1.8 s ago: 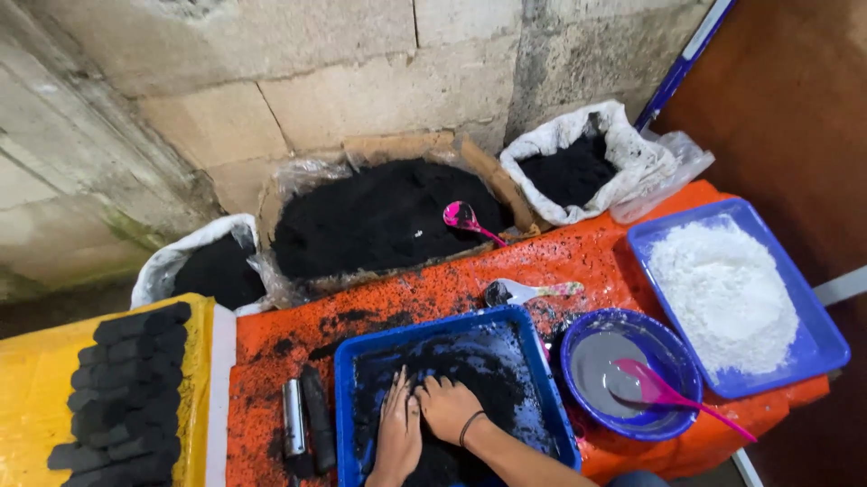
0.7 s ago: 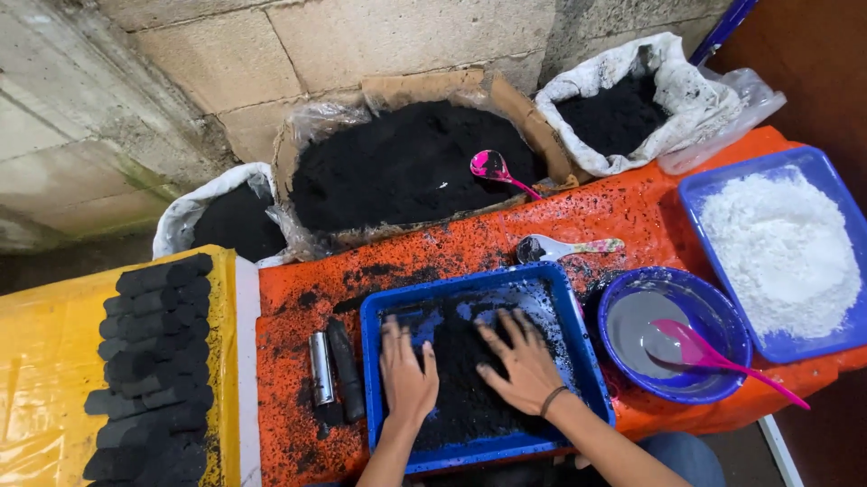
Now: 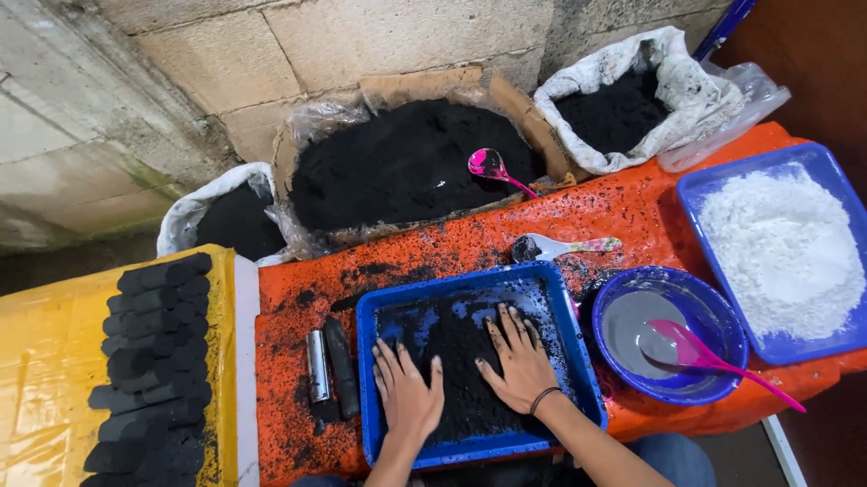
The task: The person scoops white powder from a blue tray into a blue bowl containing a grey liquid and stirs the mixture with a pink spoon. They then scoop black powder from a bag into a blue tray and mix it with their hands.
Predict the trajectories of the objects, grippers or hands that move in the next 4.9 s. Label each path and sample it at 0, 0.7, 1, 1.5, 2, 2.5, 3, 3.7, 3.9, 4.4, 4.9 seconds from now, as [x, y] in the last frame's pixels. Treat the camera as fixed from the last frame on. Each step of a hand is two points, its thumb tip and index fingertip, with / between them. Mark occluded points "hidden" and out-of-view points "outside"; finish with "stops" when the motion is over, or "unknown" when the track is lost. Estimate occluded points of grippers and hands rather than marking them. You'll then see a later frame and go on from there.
left hand: [436, 358]/[396, 343] [421, 331]/[402, 319] [450, 329]/[440, 302] [454, 332]/[460, 320] [429, 345]/[429, 325] [445, 374]/[425, 335] [482, 375]/[434, 328] [385, 324]/[389, 318] [385, 320]/[399, 339] [391, 320]/[407, 335] [391, 324]/[406, 342]
right hand: [477, 360]/[488, 317] [476, 359]/[488, 317] [478, 359]/[487, 319] [467, 343]/[466, 305] [441, 361]/[441, 347] [455, 409]/[440, 341] [473, 414]/[477, 328] [391, 421]/[392, 379] [393, 428]/[390, 403] [408, 441]/[381, 447] [423, 446]/[391, 455]

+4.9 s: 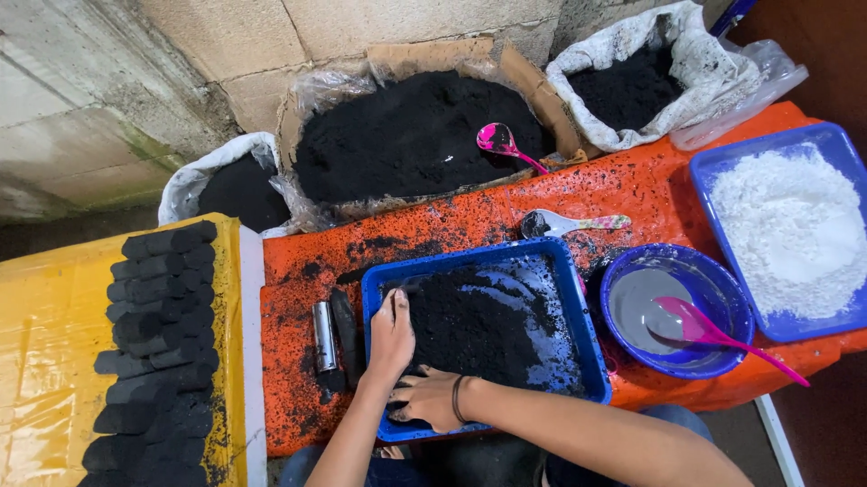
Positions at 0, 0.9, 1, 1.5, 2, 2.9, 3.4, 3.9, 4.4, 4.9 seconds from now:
left hand: [400, 293]/[413, 312] [419, 318]/[397, 301] [436, 324]/[417, 302] [468, 328]/[454, 299] [446, 318]/[444, 302] [449, 321]/[456, 322] [450, 323]/[449, 329] [471, 342]/[460, 317] [450, 324]/[448, 327] [455, 309]/[449, 280]
right hand: [428, 413]/[396, 422] [493, 354]/[483, 340] [494, 332]/[492, 304] [466, 347]/[463, 311] [472, 328]/[472, 298] [500, 324]/[494, 315] [477, 334]/[464, 316] [480, 321]/[488, 305] [459, 324]/[448, 302] [459, 352]/[451, 313]

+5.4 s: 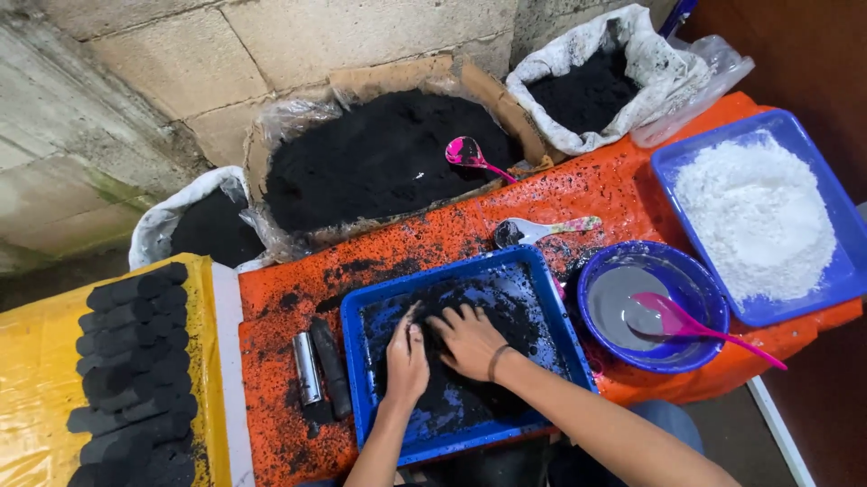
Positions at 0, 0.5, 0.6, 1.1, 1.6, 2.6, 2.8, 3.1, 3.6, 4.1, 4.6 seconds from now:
black powder mixture: [450, 354] [471, 352] [473, 349] [482, 352] [453, 346] [461, 352] [461, 353] [453, 347] [455, 355] [447, 347] [441, 346]
left hand: [414, 325]/[418, 304] [476, 330]/[460, 304] [477, 329]/[461, 309] [472, 319]/[461, 336] [431, 338]/[421, 313] [432, 339]/[439, 332] [436, 332]/[439, 334] [441, 320]/[421, 314] [436, 318]/[432, 291] [422, 322]/[414, 308] [397, 337]/[380, 328]
right hand: [439, 355]/[430, 317] [486, 336]/[467, 308] [479, 337]/[463, 313] [483, 365]/[479, 315] [428, 362]/[428, 313] [483, 322]/[474, 301] [481, 311]/[483, 301] [469, 312]/[467, 286] [449, 407]/[440, 331] [440, 354]/[426, 327] [444, 361]/[452, 305]

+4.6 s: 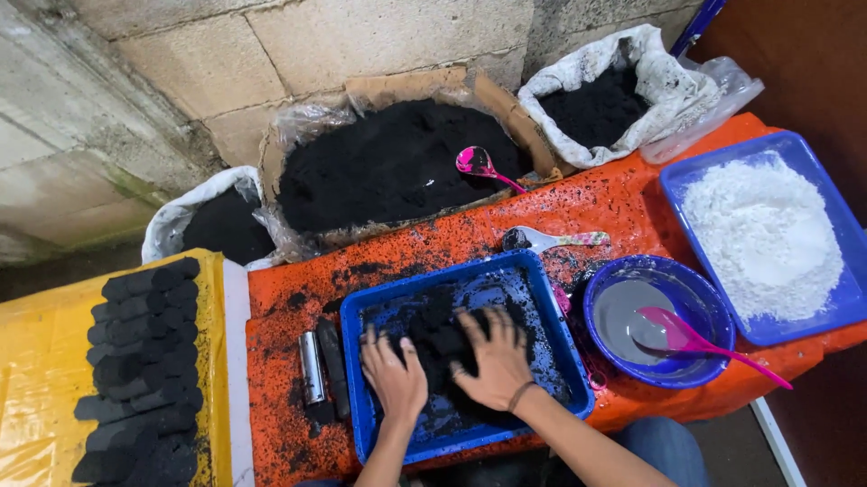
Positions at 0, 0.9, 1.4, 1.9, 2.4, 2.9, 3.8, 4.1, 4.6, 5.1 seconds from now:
left hand: [404, 340]/[387, 331] [435, 328]/[448, 317] [435, 325]/[438, 325] [402, 330]/[405, 322] [416, 332]/[416, 320] [428, 329]/[429, 316] [428, 344]/[428, 331] stops
right hand: [449, 366]/[460, 311] [448, 349]/[445, 329] [449, 342]/[458, 339] [449, 378]/[463, 308] [444, 383]/[435, 341] [440, 370]/[434, 337] [455, 373]/[442, 330] [486, 425]/[462, 335] [464, 363]/[456, 320] [442, 372]/[439, 319]

